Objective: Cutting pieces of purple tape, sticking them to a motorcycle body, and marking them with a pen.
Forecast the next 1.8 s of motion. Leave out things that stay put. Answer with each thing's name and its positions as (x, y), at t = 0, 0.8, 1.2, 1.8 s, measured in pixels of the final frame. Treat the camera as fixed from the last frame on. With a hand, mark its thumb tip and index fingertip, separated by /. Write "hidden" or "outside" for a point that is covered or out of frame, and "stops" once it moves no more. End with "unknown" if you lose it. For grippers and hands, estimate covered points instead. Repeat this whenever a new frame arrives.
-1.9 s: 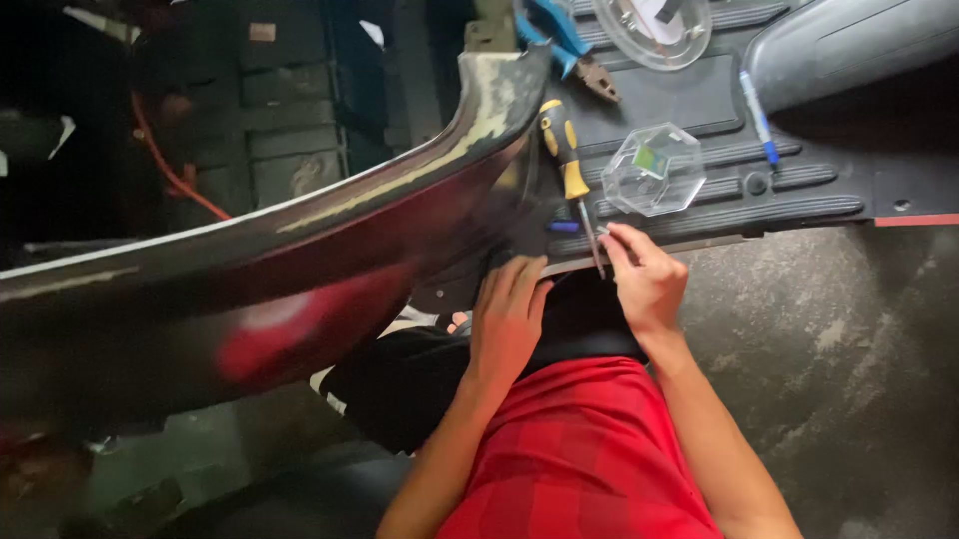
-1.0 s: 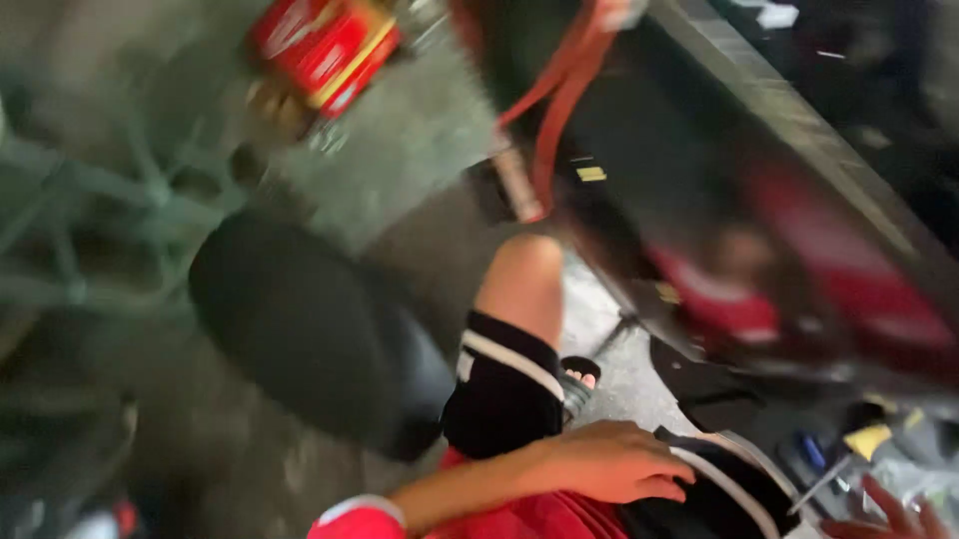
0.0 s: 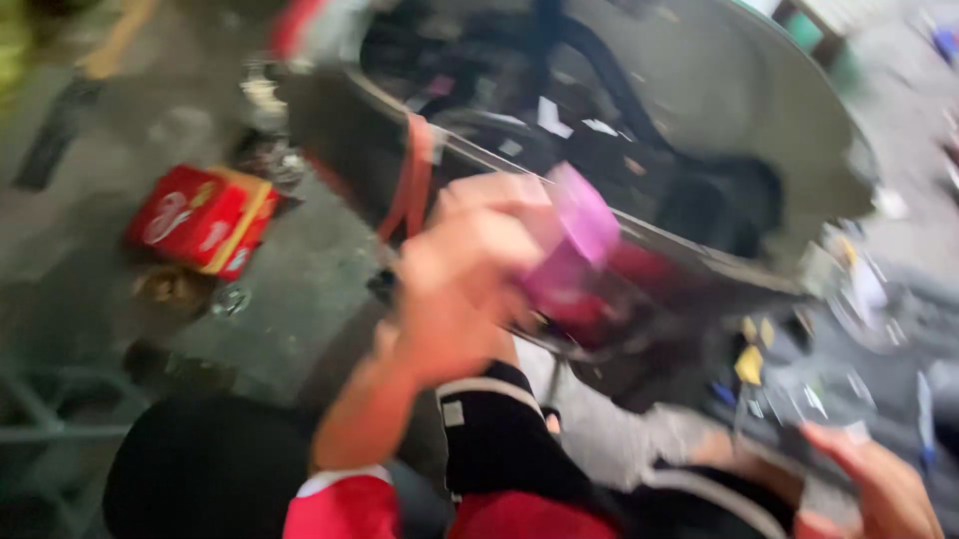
purple tape roll: (572, 237) (844, 416) (846, 475) (833, 536)
left hand: (525, 265)/(525, 239) (797, 456)/(821, 437) (792, 482)/(813, 477) (802, 497)/(869, 502)

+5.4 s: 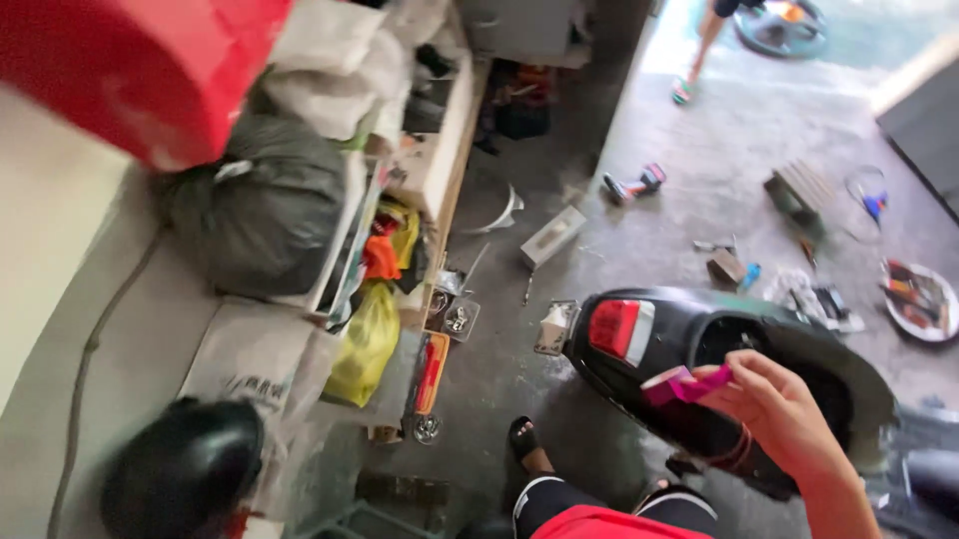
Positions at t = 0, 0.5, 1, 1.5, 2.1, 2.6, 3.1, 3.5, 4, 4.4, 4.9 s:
purple tape roll: (670, 386) (756, 348) (939, 360) (908, 347) (813, 378) (820, 395) (840, 405) (847, 410) (860, 368) stops
red-handled scissors: hidden hidden hidden (725, 446) (726, 394) (769, 378) (786, 389) (793, 388) (784, 381) (773, 412) (779, 423)
purple tape strip with jagged end: hidden hidden hidden hidden hidden hidden hidden hidden (871, 378) (844, 438) (804, 442)
right hand: (745, 370)/(727, 365) (842, 344)/(823, 340) (941, 352)/(927, 348) (931, 364)/(925, 363) (846, 384)/(843, 376) (847, 390)/(845, 385) (865, 388)/(859, 382) (869, 385)/(862, 380) (919, 385)/(910, 381) (869, 419)/(859, 407) (816, 422)/(799, 407)

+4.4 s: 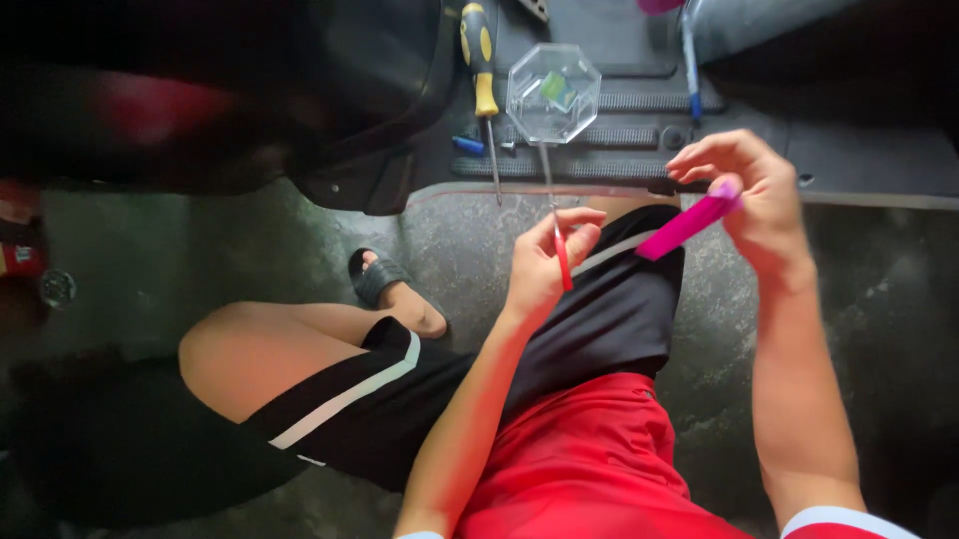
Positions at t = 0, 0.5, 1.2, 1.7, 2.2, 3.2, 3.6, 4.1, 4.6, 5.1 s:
red-handled scissors: (557, 232) (576, 247) (553, 257) (177, 195) (171, 163) (351, 360) (204, 364) (59, 300) (55, 287) (95, 287)
purple tape strip with jagged end: (686, 225) (631, 257) (614, 251) (249, 125) (222, 88) (271, 173) (287, 192) (188, 214) (204, 208) (183, 216)
left hand: (594, 230)/(600, 219) (610, 259)/(610, 255) (583, 267)/(580, 261) (213, 155)/(229, 170) (192, 116)/(207, 175) (363, 346)/(351, 358) (250, 345)/(214, 339) (78, 342)/(51, 306) (66, 341)/(33, 333) (86, 347)/(93, 334)
right hand: (719, 172)/(698, 152) (628, 222)/(604, 200) (609, 217)/(596, 197) (609, 277)/(588, 274) (552, 315)/(537, 314) (286, 244)/(277, 243) (283, 225)/(277, 230) (252, 279)/(262, 289) (272, 270)/(281, 277) (254, 275)/(268, 279)

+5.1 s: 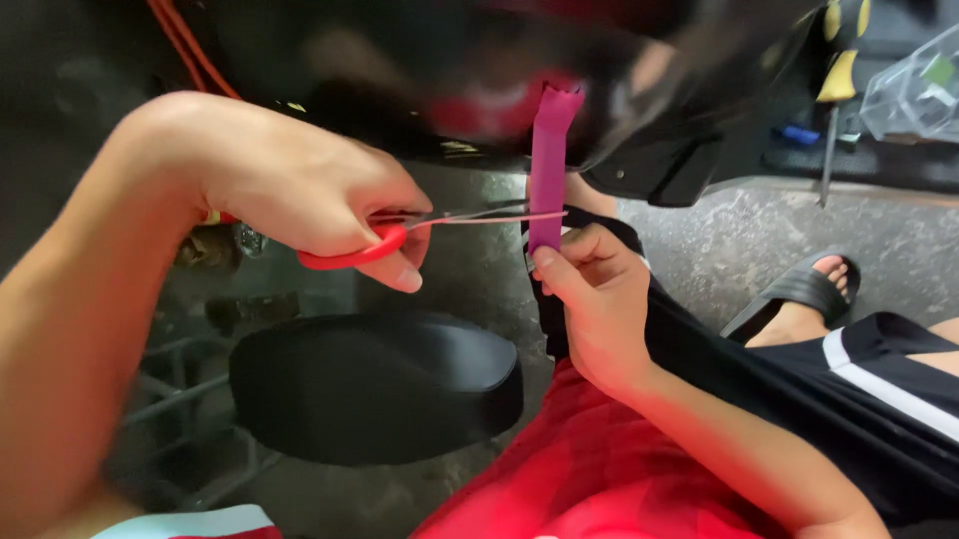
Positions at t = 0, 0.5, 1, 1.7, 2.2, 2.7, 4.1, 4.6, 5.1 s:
red-handled scissors: (420, 223) (426, 234) (424, 237) (377, 268) (394, 302) (373, 269) (416, 195) (358, 224) (377, 255)
purple tape strip with jagged end: (548, 168) (549, 165) (566, 163) (578, 139) (578, 139) (578, 139) (559, 136) (576, 100) (576, 100)
small purple tape piece: hidden hidden hidden (643, 231) (653, 126) (651, 110) stops
small purple tape piece: hidden hidden hidden hidden hidden hidden hidden (653, 157) (686, 90)
left hand: (406, 290)/(390, 273) (415, 298)/(385, 284) (412, 293)/(376, 288) (371, 324)/(353, 310) (382, 335)/(384, 330) (371, 320)/(361, 295) (435, 263)/(341, 230) (360, 293)/(324, 268) (384, 314)/(355, 288)
right hand: (542, 254)/(556, 263) (541, 256)/(555, 264) (547, 258)/(566, 263) (640, 254)/(649, 251) (672, 105)/(676, 155) (593, 193)/(554, 204) (553, 210)/(545, 213) (669, 177)/(667, 185) (710, 62)/(711, 101)

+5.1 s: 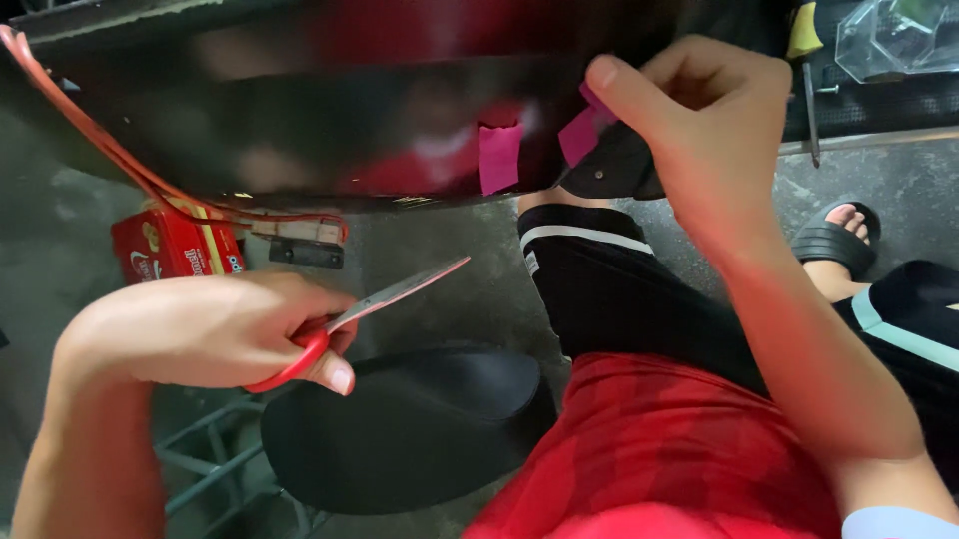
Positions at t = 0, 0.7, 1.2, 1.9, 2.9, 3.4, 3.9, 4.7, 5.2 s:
red-handled scissors: (348, 317) (459, 264) (496, 255) (405, 346) stops
small purple tape piece: (596, 100) (533, 99) (604, 213) (694, 292) (577, 282) (580, 293) (653, 307) (670, 311) (668, 309)
small silver screw: (827, 90) (827, 90) (827, 90) (827, 90) (764, 148) (645, 309) (638, 397) (636, 367) (639, 367)
left hand: (352, 383)/(325, 360) (465, 277)/(456, 274) (510, 267)/(497, 274) (676, 299)/(683, 285) (551, 286)/(562, 276) (574, 314)/(561, 280) (632, 333)/(596, 263) (642, 338)/(612, 228) (648, 336)/(609, 224)
right hand: (610, 70)/(625, 105) (570, 103)/(566, 112) (612, 231)/(640, 223) (705, 308)/(712, 286) (758, 165)/(771, 159) (658, 302)/(662, 276) (660, 355)/(685, 338) (669, 326)/(696, 315) (677, 325)/(701, 318)

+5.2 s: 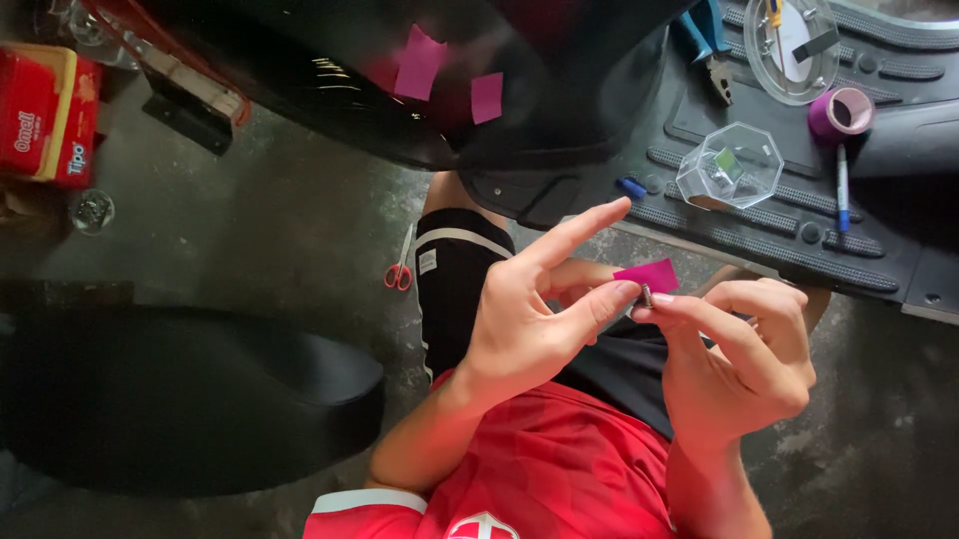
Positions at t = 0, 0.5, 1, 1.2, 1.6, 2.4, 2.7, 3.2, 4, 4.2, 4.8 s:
small purple tape piece: (647, 277) (654, 282) (651, 292) (655, 287) (643, 265) (636, 259) (635, 261) (636, 262) (651, 295) (651, 301) (609, 265)
small silver screw: (646, 296) (654, 291) (647, 296) (646, 289) (649, 277) (646, 273) (646, 274) (645, 279) (709, 298) (726, 304) hidden
left hand: (627, 295)/(617, 200) (616, 291)/(629, 207) (636, 301)/(650, 286) (633, 299)/(647, 286) (623, 280)/(637, 269) (627, 277)/(636, 267) (626, 276)/(633, 272) (625, 275)/(633, 271) (632, 299)/(640, 289) (632, 302)/(637, 299) (603, 269)/(608, 266)
right hand: (643, 296)/(670, 289) (648, 297)/(671, 292) (640, 302)/(668, 297) (653, 307)/(668, 304) (625, 301)/(692, 250) (632, 285)/(661, 271) (631, 285)/(656, 271) (632, 287)/(656, 277) (653, 301)/(674, 294) (653, 312)/(674, 305) (803, 202)/(830, 202)

